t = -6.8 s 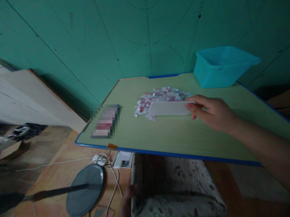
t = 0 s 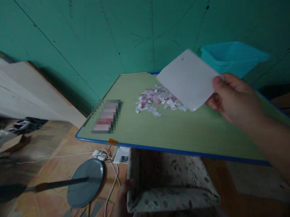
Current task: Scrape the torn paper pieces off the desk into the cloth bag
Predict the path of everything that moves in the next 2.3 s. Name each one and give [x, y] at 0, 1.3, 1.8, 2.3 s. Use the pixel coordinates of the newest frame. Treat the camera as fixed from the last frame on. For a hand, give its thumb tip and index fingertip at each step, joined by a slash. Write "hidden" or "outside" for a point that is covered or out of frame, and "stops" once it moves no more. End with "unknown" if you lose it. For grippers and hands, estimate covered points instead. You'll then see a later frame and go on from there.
white plastic scraper: [189, 80] [183, 97] [177, 104] [175, 105]
left hand: [135, 181]/[131, 182] [133, 176]/[137, 175] [141, 179]/[136, 181] [141, 179]/[134, 181]
right hand: [212, 79]/[212, 87] [195, 95]/[195, 95] [189, 102]/[189, 102] [188, 101]/[188, 101]

